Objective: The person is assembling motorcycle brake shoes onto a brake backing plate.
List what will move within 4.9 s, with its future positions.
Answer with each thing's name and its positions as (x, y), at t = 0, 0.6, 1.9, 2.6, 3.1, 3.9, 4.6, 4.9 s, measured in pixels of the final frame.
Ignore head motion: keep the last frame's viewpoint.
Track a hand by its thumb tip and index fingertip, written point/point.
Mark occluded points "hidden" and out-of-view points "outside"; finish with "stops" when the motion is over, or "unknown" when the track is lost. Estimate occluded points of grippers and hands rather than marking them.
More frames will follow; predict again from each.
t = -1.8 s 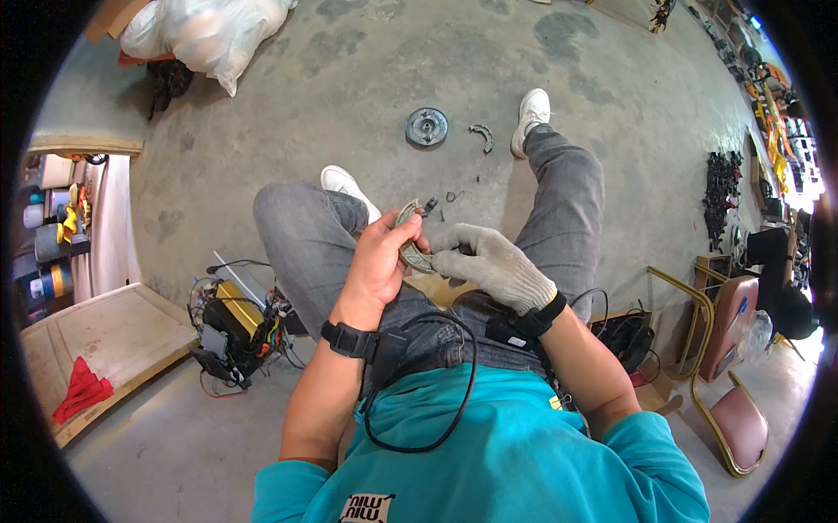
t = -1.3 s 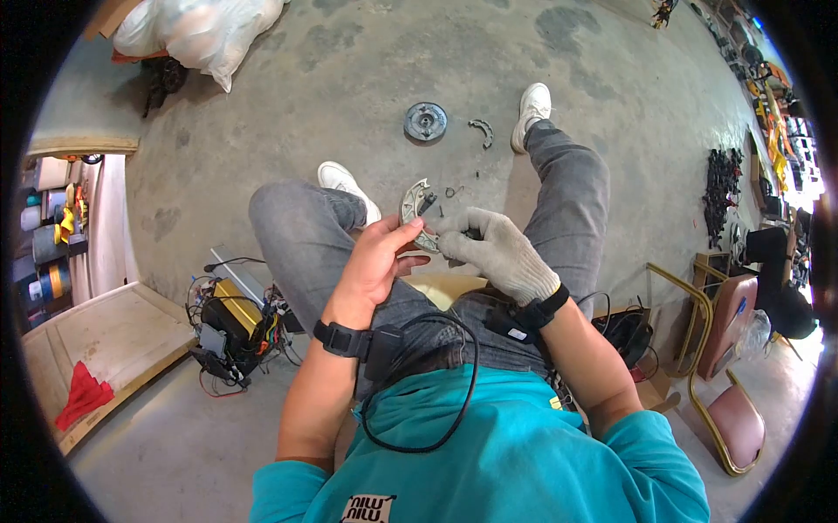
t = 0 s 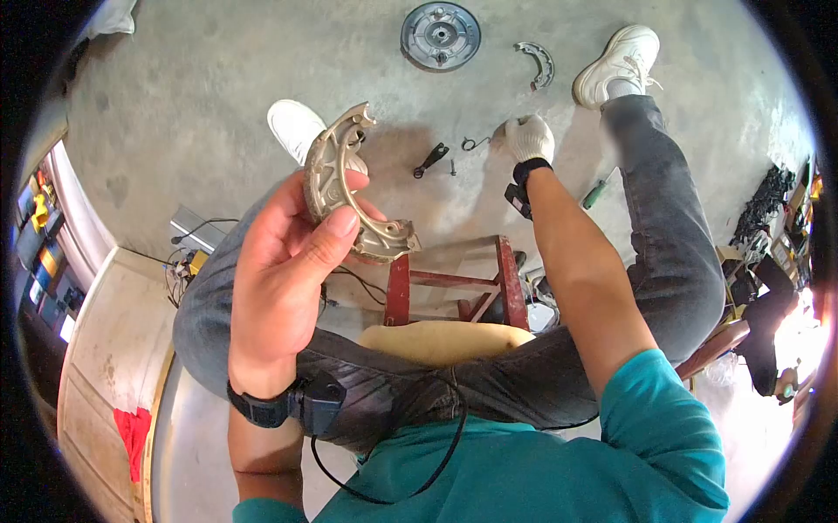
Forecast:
curved metal brake shoe: (333, 194) (388, 334) (426, 407) (416, 382) (411, 378) (407, 369) (368, 271) (368, 232)
small black coil spring: hidden hidden (443, 438) (440, 425) (443, 407) (440, 398) hidden hidden
left hand: (346, 213)/(360, 175) (374, 360)/(404, 293) (417, 426)/(447, 385) (426, 401)/(432, 365) (419, 396)/(424, 361) (414, 387)/(414, 353) (387, 299)/(360, 278) (388, 256)/(373, 237)
right hand: (507, 119)/(515, 124) (500, 258)/(493, 224) (463, 431)/(453, 406) (462, 431)/(455, 406) (472, 414)/(468, 382) (469, 399)/(464, 371) (544, 73)/(561, 74) (538, 66)/(554, 63)

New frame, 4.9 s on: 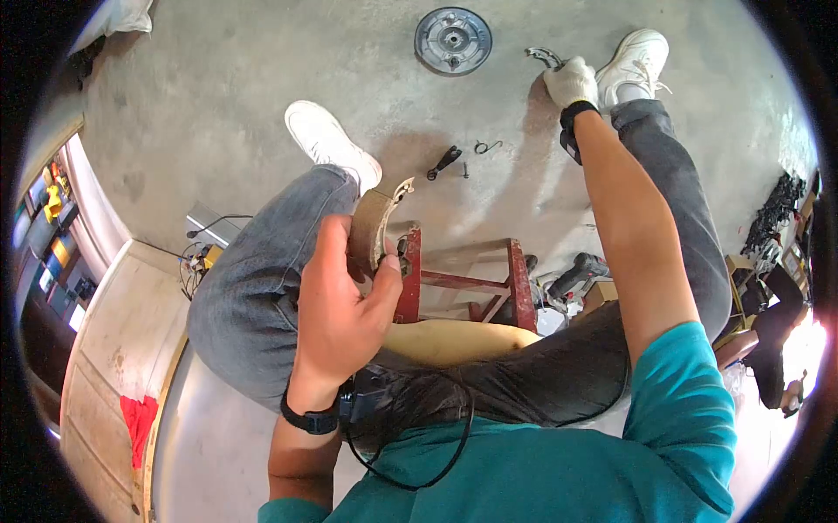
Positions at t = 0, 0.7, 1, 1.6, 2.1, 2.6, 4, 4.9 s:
curved metal brake shoe: (371, 231) (384, 390) (401, 459) (429, 474) (444, 483) (433, 468) (414, 465) (418, 464)
curved metal brake shoe: (553, 61) (558, 208) (518, 440) (523, 479) (516, 495) (512, 515) (502, 497) (481, 516)
small black coil spring: hidden hidden hidden hidden (473, 466) (469, 467) (438, 459) (455, 458)
left hand: (389, 256)/(375, 237) (387, 406)/(392, 368) (406, 465)/(412, 448) (436, 479)/(438, 466) (461, 488)/(467, 467) (458, 472)/(449, 451) (435, 469)/(432, 449) (443, 469)/(442, 450)
right hand: (549, 70)/(565, 67) (528, 198)/(525, 179) (515, 392)/(503, 381) (505, 442)/(489, 428) (493, 469)/(461, 443) (481, 485)/(457, 466) (486, 469)/(461, 431) (478, 487)/(450, 454)

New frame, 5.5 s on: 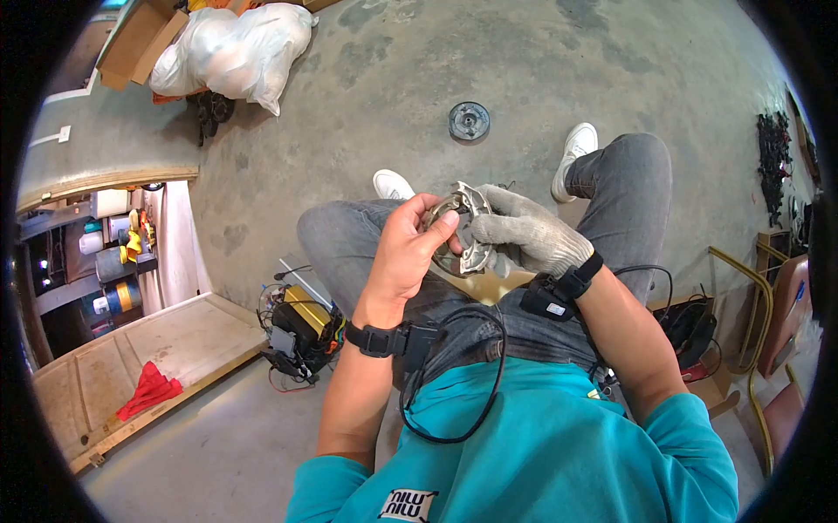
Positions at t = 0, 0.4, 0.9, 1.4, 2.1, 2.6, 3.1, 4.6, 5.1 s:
curved metal brake shoe: (477, 225) (476, 226) (476, 228) (477, 229) (481, 225) (476, 230) (481, 228) (481, 228) (500, 233)
right hand: (474, 222)/(457, 214) (470, 231)/(457, 216) (471, 231)/(462, 218) (471, 232)/(460, 213) (472, 224)/(463, 211) (470, 231)/(459, 212) (475, 229)/(463, 207) (476, 226)/(471, 205) (485, 206)/(473, 209)

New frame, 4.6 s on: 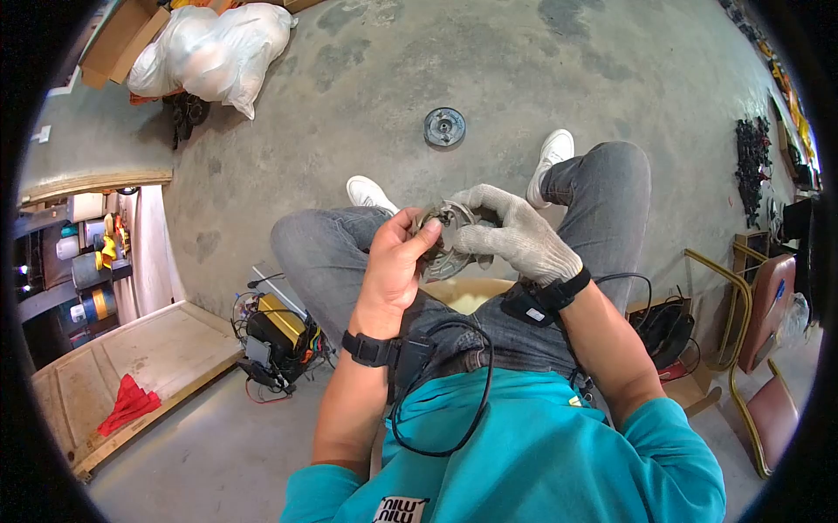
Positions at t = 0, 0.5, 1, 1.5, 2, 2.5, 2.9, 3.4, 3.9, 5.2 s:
curved metal brake shoe: (461, 239) (480, 245) (473, 249) (471, 246) (477, 241) stops
left hand: (437, 222)/(441, 216) (425, 225)/(431, 222) (417, 226)/(425, 231) (423, 227)/(435, 227) (431, 231)/(443, 243) (442, 239)/(446, 235) (445, 255)/(443, 236) (441, 256)/(440, 232) stops
right hand: (457, 238)/(451, 216) (465, 217)/(452, 219) (455, 232)/(451, 235) (451, 223)/(444, 229) (458, 221)/(455, 227) (460, 215)/(451, 217) (451, 232)/(441, 219) (459, 223)/(453, 217) (460, 226)/(455, 222) (456, 228)/(459, 227)

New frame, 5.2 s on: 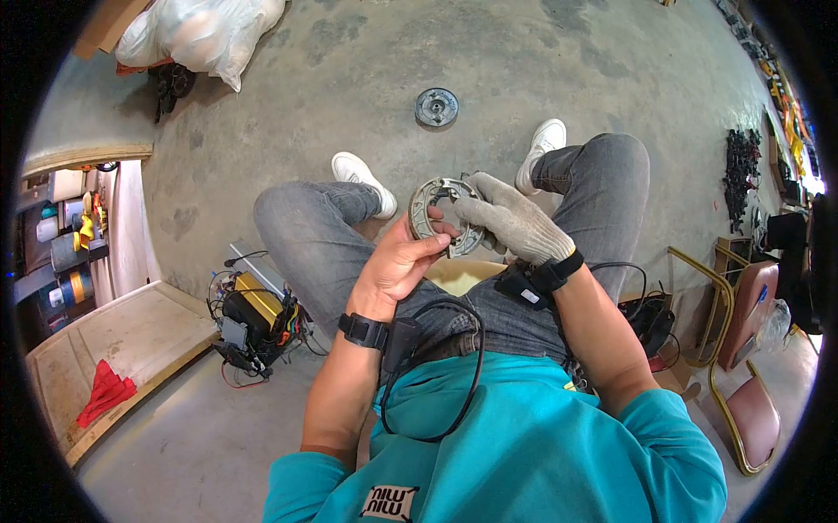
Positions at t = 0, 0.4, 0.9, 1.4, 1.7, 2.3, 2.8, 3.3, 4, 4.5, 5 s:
curved metal brake shoe: (419, 213) (416, 214) (417, 209) (419, 207) (413, 206) (423, 213) (426, 226) (417, 217) (399, 126) (417, 91) (426, 90)
curved metal brake shoe: (475, 216) (473, 217) (473, 211) (467, 207) (462, 205) (455, 212) (456, 230) (450, 230) (419, 122) (427, 79) (432, 74)
left hand: (440, 240)/(437, 213) (442, 238)/(435, 216) (424, 215)/(433, 209) (416, 208)/(430, 211) (416, 207)/(422, 208) (434, 221)/(428, 215) (434, 242)/(426, 229) (422, 238)/(416, 224) (406, 121)/(408, 126) (423, 91)/(425, 93) (431, 94)/(430, 95)
right hand: (459, 205)/(459, 205) (456, 207)/(461, 206) (462, 205)/(464, 206) (458, 205)/(461, 200) (456, 210)/(451, 196) (445, 228)/(441, 208) (450, 259)/(437, 228) (441, 262)/(434, 238) (405, 116)/(417, 132) (415, 78)/(423, 91) (422, 79)/(426, 85)

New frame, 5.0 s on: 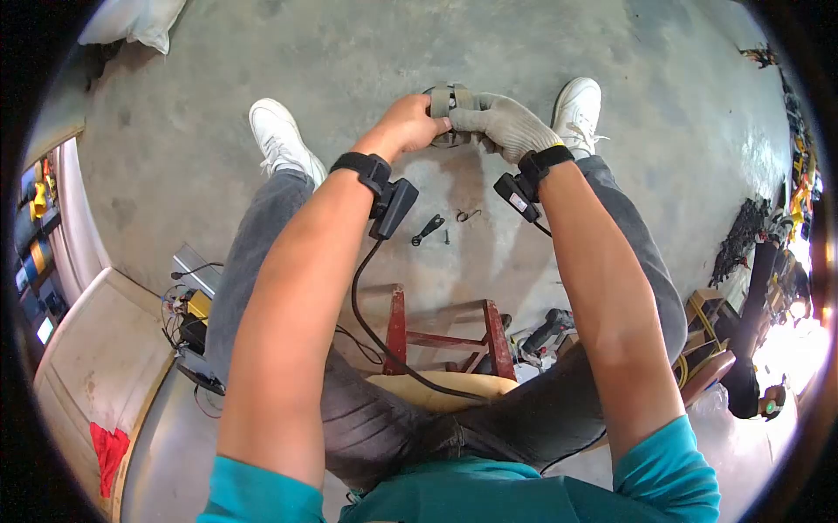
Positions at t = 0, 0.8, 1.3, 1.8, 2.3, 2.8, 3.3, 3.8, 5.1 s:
left hand: (448, 122)/(443, 115) (444, 131)/(435, 124) (437, 133)/(430, 123) (437, 128)/(430, 124) (439, 127)/(431, 124) (447, 126)/(435, 124) (441, 123)/(425, 113) (450, 124)/(442, 121) (439, 126)/(430, 125)

